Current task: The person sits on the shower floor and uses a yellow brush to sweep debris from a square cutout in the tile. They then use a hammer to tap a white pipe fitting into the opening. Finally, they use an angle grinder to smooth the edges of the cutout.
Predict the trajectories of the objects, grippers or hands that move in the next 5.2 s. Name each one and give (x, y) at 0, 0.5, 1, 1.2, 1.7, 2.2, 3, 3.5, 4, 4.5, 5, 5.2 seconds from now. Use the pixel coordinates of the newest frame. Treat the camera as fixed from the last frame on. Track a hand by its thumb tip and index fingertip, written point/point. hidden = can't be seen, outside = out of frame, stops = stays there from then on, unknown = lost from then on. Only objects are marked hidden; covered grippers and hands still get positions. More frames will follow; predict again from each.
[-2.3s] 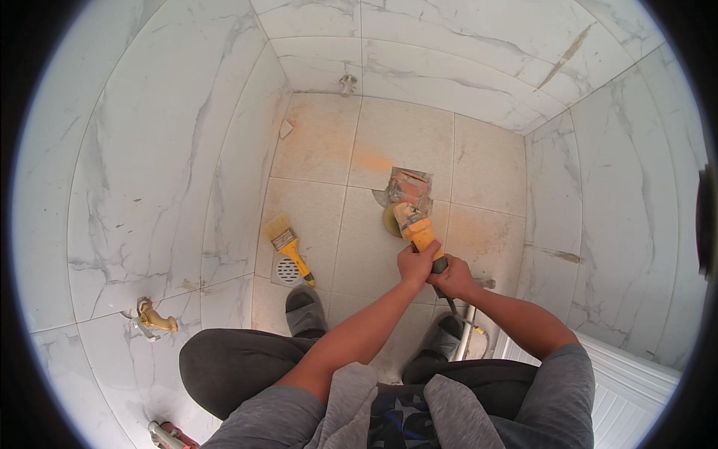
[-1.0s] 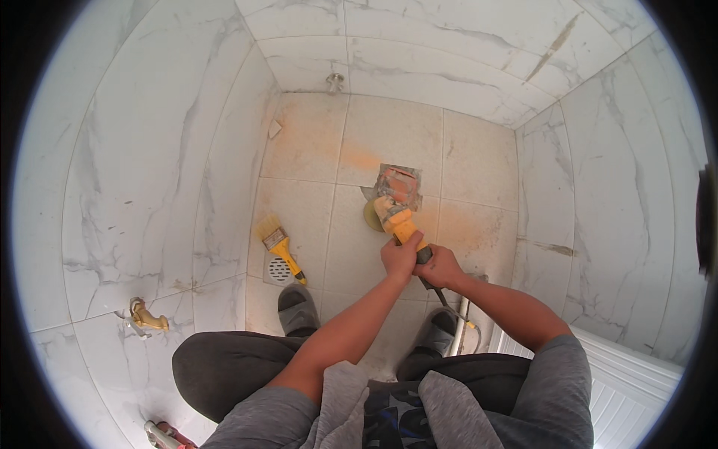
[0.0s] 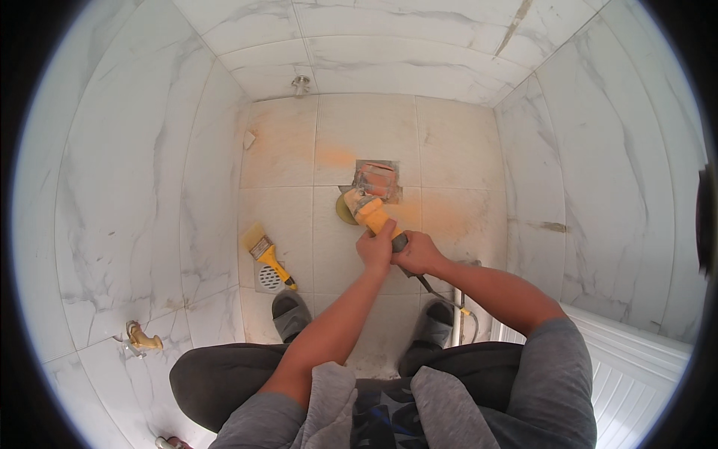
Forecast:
yellow angle grinder: (374, 217) (379, 225) (396, 198) (407, 198) (439, 194) (469, 173) (451, 172) (441, 174) (436, 192) (434, 195) (427, 204) (429, 201)
left hand: (391, 219)/(388, 224) (399, 223)/(393, 227) (395, 191)/(403, 189) (405, 191)/(414, 189) (431, 191)/(447, 191) (386, 187)/(359, 171) (369, 360)/(364, 342) (371, 396)/(366, 394) (415, 218)/(412, 221) (450, 207)/(445, 208) (444, 217)/(438, 220) (445, 213)/(436, 217)
right hand: (388, 259)/(402, 251) (403, 267)/(411, 254) (430, 270)/(418, 219) (429, 272)/(429, 222) (440, 233)/(434, 228) (460, 209)/(470, 209) (445, 206)/(454, 203) (438, 208)/(445, 201) (432, 223)/(434, 223) (437, 249)/(436, 248) (431, 261)/(431, 257) (425, 256)/(432, 246)

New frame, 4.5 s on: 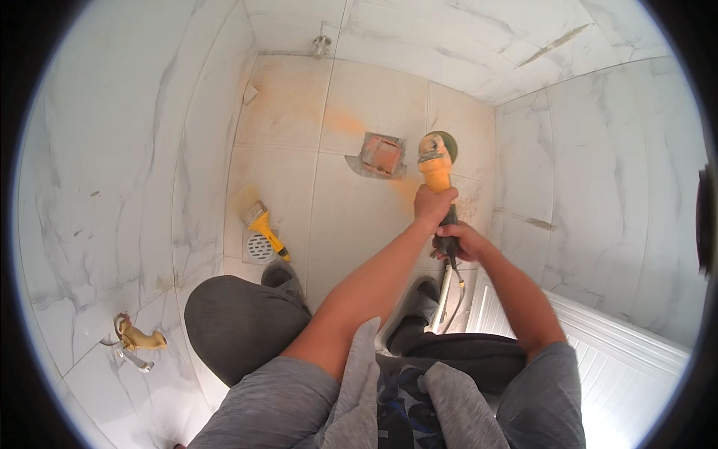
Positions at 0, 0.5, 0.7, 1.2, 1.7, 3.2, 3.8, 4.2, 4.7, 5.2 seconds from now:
yellow angle grinder: (438, 180) (427, 187) (428, 185) (425, 180) (421, 176) (421, 173) (421, 174) (421, 175) stops
left hand: (451, 193)/(443, 193) (441, 202)/(432, 203) (442, 198)/(431, 200) (441, 192)/(425, 194) (436, 189)/(426, 193) (438, 186)/(428, 191) (438, 186)/(429, 191) (438, 189)/(428, 193) stops
right hand: (438, 231)/(433, 230) (428, 241)/(426, 237) (423, 236)/(427, 227) (414, 225)/(426, 222) (412, 222)/(426, 219) (415, 220)/(426, 216) (414, 220)/(426, 216) (415, 223)/(426, 219) stops

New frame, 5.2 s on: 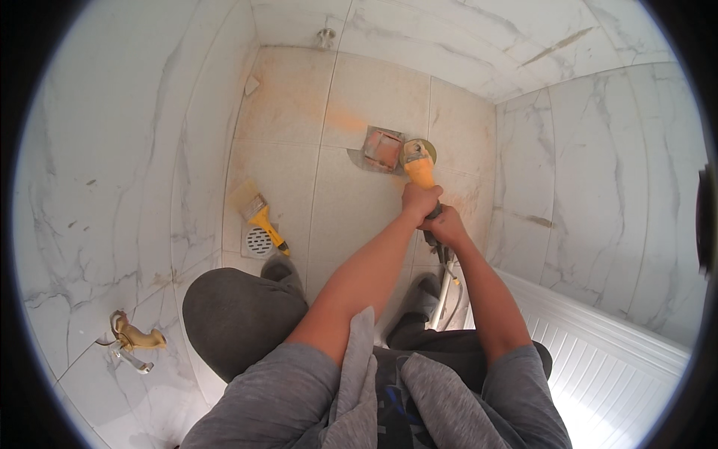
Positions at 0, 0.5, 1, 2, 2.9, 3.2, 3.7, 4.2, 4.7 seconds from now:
yellow angle grinder: (421, 175) (421, 174) (421, 175) (419, 182) (419, 180) (418, 179) (418, 180) (415, 181) (453, 174)
left hand: (439, 189)/(429, 193) (437, 188)/(429, 192) (438, 189)/(429, 193) (434, 195)/(426, 200) (433, 194)/(424, 198) (433, 192)/(424, 198) (431, 194)/(421, 199) (428, 196)/(420, 200) (464, 183)/(458, 182)
right hand: (417, 224)/(426, 220) (416, 223)/(426, 220) (418, 225)/(426, 223) (418, 232)/(426, 228) (417, 230)/(425, 228) (416, 229)/(424, 228) (415, 229)/(422, 227) (411, 230)/(420, 230) (449, 233)/(445, 222)

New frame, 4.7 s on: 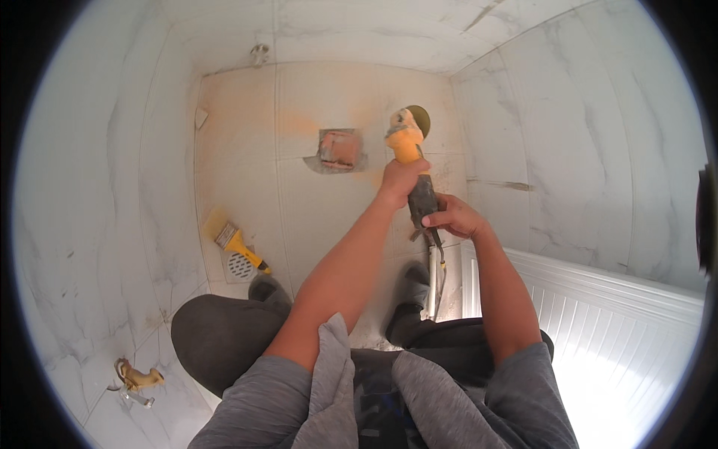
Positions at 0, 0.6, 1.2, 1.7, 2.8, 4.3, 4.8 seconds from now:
yellow angle grinder: (411, 159) (410, 155) (424, 132) (419, 135) (426, 143) stops
reddish brick fragment: (343, 148) (343, 148) (343, 148) (343, 148) (343, 148) (353, 203) hidden
left hand: (426, 165)/(422, 165) (416, 154)/(420, 159) (473, 267)/(478, 230) (514, 396)/(518, 380) (611, 403)/(617, 401) (586, 415)/(610, 401) (600, 368)/(631, 349)
right hand: (420, 220)/(415, 209) (421, 212)/(410, 200) (412, 162)/(427, 158) (406, 164)/(428, 162) (394, 129)/(403, 125) (364, 191)/(363, 189) (366, 296)/(354, 295)

